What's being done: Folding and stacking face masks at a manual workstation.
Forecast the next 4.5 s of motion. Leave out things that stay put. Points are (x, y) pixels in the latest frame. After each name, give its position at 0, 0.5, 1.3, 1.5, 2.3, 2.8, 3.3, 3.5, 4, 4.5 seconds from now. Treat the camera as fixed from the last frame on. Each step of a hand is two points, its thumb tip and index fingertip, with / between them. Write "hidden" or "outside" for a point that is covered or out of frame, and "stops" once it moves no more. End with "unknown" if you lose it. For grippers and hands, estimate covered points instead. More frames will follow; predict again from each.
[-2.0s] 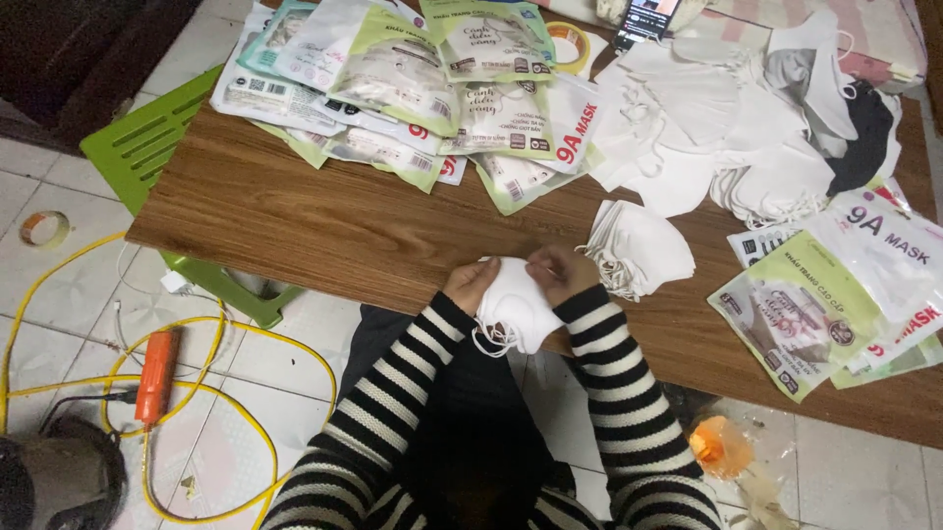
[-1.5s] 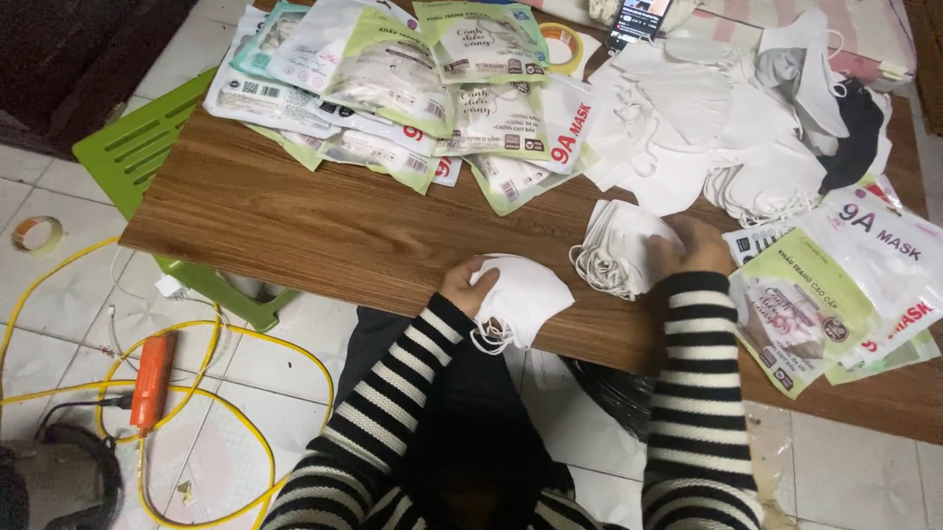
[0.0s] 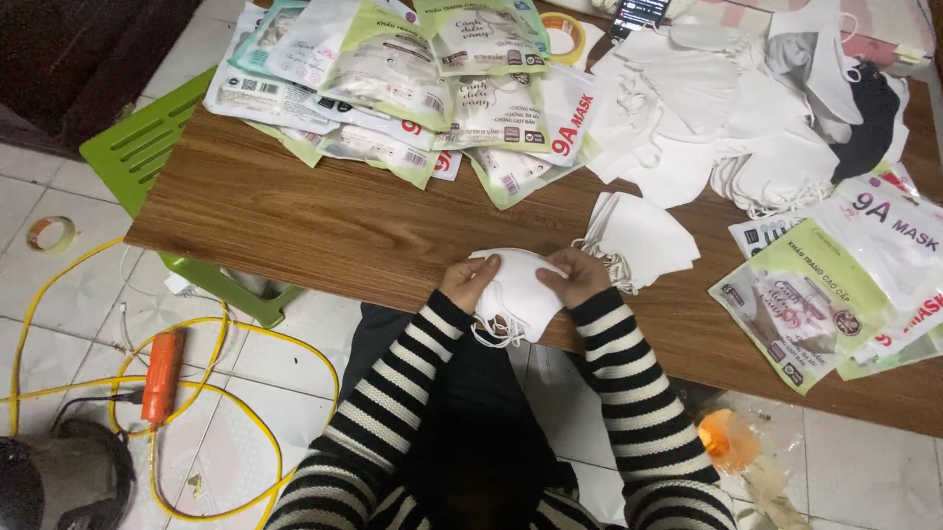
bundle of folded white face masks: (514, 293) (519, 293) (511, 295) (525, 303) (570, 308) (608, 261) (555, 191) (560, 185) (548, 202) (548, 196)
small pile of white face masks: (639, 240) (639, 240) (639, 240) (639, 240) (639, 240) (632, 238) (625, 235) (636, 205) (627, 141) (716, 89)
white face mask: (650, 237) (631, 234) (570, 289) (543, 302) hidden hidden hidden hidden hidden hidden
left hand: (494, 258)/(502, 278) (493, 262)/(496, 266) (499, 261)/(499, 266) (500, 263)/(506, 274) (560, 277)/(559, 271) (570, 238)/(592, 229) (544, 166)/(553, 147) (545, 165)/(559, 146) (537, 182)/(548, 172) (546, 175)/(542, 174)
right hand: (537, 268)/(546, 261) (646, 236)/(657, 220) (579, 280)/(592, 274) (560, 294)/(571, 288) (586, 302)/(624, 270) (669, 257)/(685, 241) (600, 242)/(629, 203) (618, 226)/(657, 185) (614, 200)/(649, 172) (664, 182)/(674, 178)

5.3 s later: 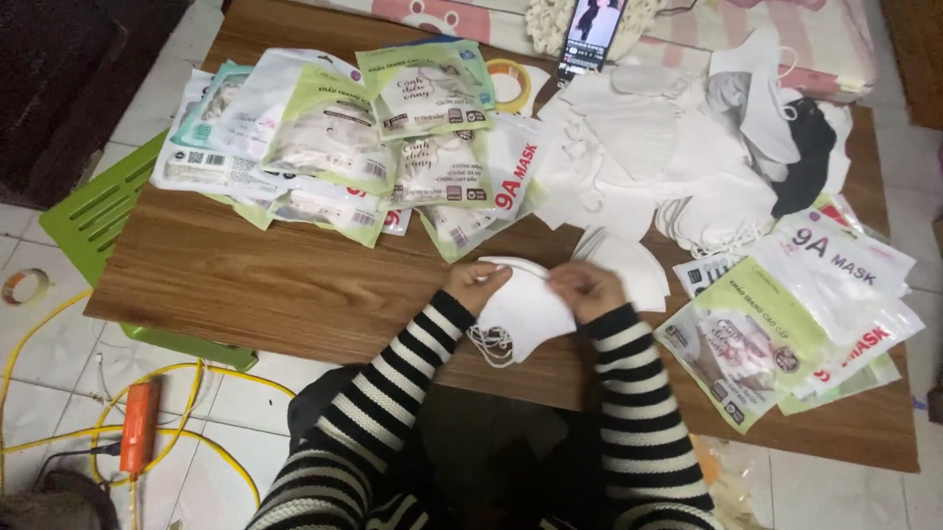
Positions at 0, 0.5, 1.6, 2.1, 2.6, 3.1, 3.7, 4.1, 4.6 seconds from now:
white face mask: (631, 268) (622, 282) (557, 308) (521, 317) hidden hidden hidden hidden hidden
white face mask: hidden hidden hidden (626, 279) (626, 279) (615, 279) (614, 279) (598, 280) (525, 312)
right hand: (550, 285)/(554, 271) (623, 284)/(652, 264) (574, 283)/(580, 269) (542, 286)/(544, 277) (630, 279)/(655, 260) (632, 277)/(655, 267) (641, 274)/(651, 271) (632, 259)/(643, 257) (545, 288)/(553, 283)

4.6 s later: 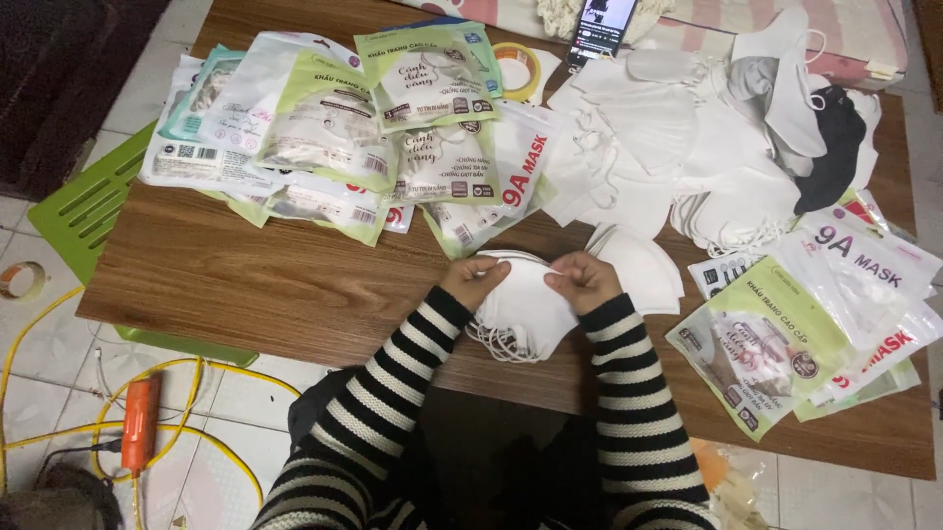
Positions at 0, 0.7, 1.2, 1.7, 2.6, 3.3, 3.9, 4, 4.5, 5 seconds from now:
white face mask: (644, 269) (644, 269) (618, 270) (583, 296) (533, 297) hidden hidden hidden hidden hidden
white face mask: hidden hidden hidden hidden (650, 273) (622, 269) (561, 295) (547, 297) (528, 302) hidden
right hand: (548, 278)/(556, 272) (634, 268)/(659, 251) (643, 260)/(657, 255) (601, 267)/(612, 256) (591, 256)/(594, 249) (645, 266)/(657, 259) (576, 264)/(587, 259) (567, 268)/(577, 264) (543, 273)/(555, 269) (621, 269)/(649, 250)

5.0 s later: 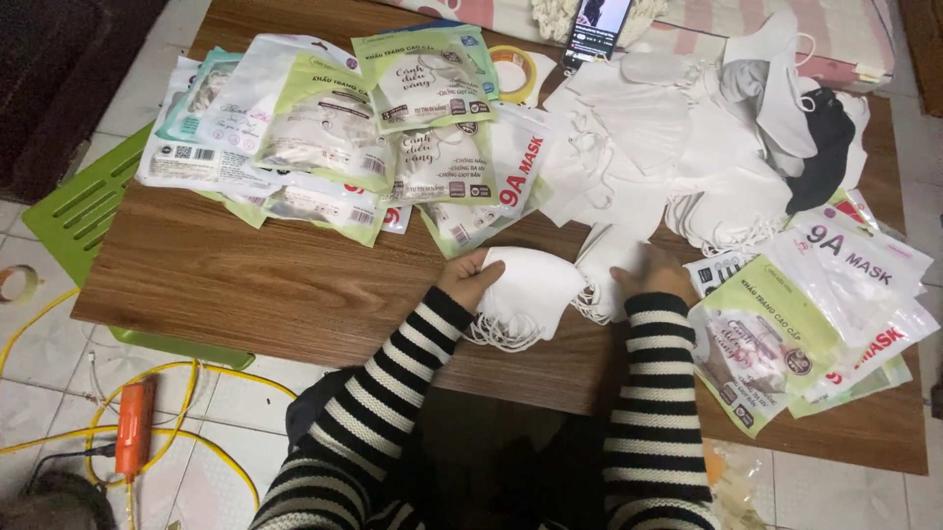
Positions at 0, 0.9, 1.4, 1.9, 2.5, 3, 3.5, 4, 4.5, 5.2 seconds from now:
bundle of folded white face masks: (526, 294) (518, 291) (522, 299) (528, 301) (522, 282) (517, 284) (523, 296) (505, 273) (459, 231) (518, 274)
white face mask: (620, 265) (609, 262) (535, 298) (532, 298) hidden hidden hidden hidden hidden hidden
white face mask: hidden hidden (640, 266) (640, 266) (613, 261) (611, 261) (532, 294) hidden hidden hidden
white face mask: hidden hidden hidden hidden hidden hidden (638, 267) (638, 267) (638, 267) (617, 257)
left hand: (499, 263)/(506, 262) (493, 259)/(501, 254) (504, 265)/(511, 258) (509, 270)/(515, 265) (487, 253)/(494, 246) (492, 254)/(496, 240) (505, 263)/(513, 254) (486, 247)/(467, 228) (430, 215)/(436, 196) (485, 252)/(486, 237)
right hand: (617, 268)/(644, 250) (648, 250)/(657, 244) (559, 271)/(567, 263) (556, 264)/(559, 258) (619, 265)/(642, 250) (640, 241)/(652, 239) (551, 269)/(560, 264) (564, 242)/(559, 243) (494, 297)/(520, 243) (616, 264)/(651, 230)

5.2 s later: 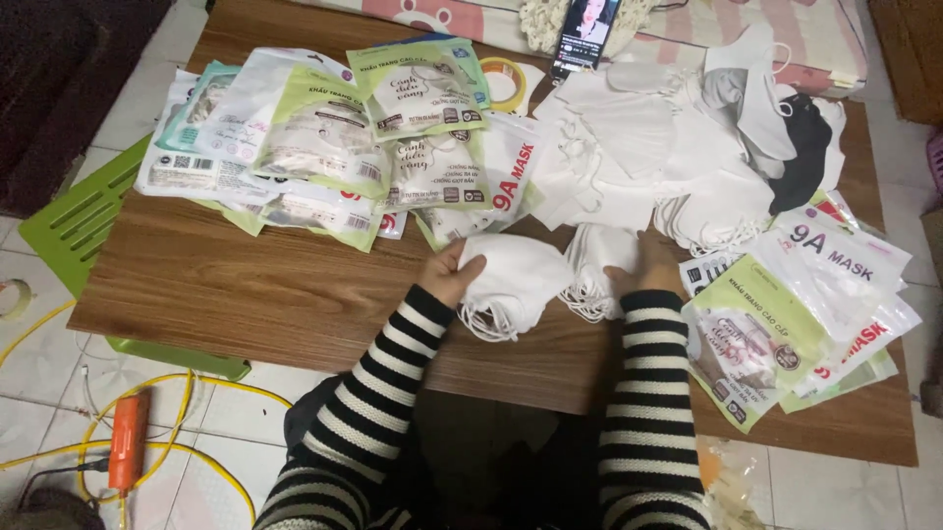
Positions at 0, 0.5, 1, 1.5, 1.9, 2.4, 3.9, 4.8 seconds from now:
bundle of folded white face masks: (513, 280) (507, 287) (510, 286) (514, 294) (517, 289) (515, 290) (502, 288) (495, 288)
white face mask: (609, 262) (608, 259) (533, 281) (519, 287) hidden hidden hidden hidden
white face mask: hidden hidden (633, 267) (633, 267) (610, 264) (609, 264) (562, 278) hidden
left hand: (480, 258)/(482, 244) (480, 259)/(485, 246) (486, 260)/(490, 248) (496, 267)/(498, 259) (492, 262)/(494, 261) (491, 263)/(495, 259) (491, 258)/(491, 256) (478, 262)/(481, 234)
right hand: (608, 270)/(640, 236) (625, 256)/(646, 243) (548, 268)/(559, 260) (531, 272)/(543, 265) (612, 270)/(647, 245) (615, 270)/(644, 246) (575, 259)/(586, 256) (509, 278)/(520, 259)

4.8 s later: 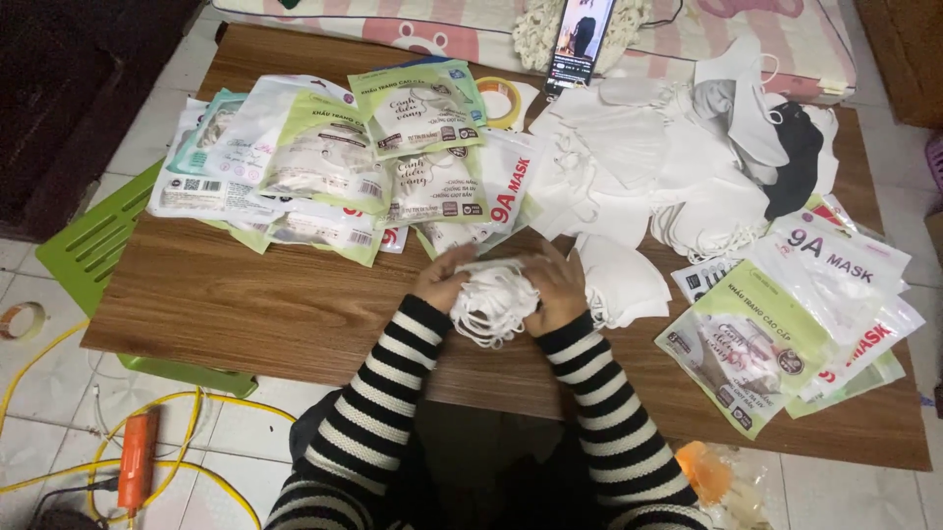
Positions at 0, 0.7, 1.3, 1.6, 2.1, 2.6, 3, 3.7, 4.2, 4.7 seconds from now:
bundle of folded white face masks: (494, 299) (503, 293) (503, 297) (503, 298) (498, 303) (504, 282) (492, 307) (480, 304) stops
left hand: (476, 274)/(478, 247) (463, 254)/(469, 249) (471, 249)/(470, 252) (447, 238)/(458, 256) (482, 288)/(484, 278) (495, 269)/(467, 234) (468, 254)/(479, 258) stops
right hand: (506, 289)/(517, 270) (514, 306)/(523, 280) (519, 315)/(526, 307) (510, 294)/(513, 273) (541, 270)/(556, 240) (515, 283)/(526, 273) (485, 306)/(492, 303) (507, 298)/(505, 278) (502, 308)/(500, 294) (507, 296)/(508, 260)

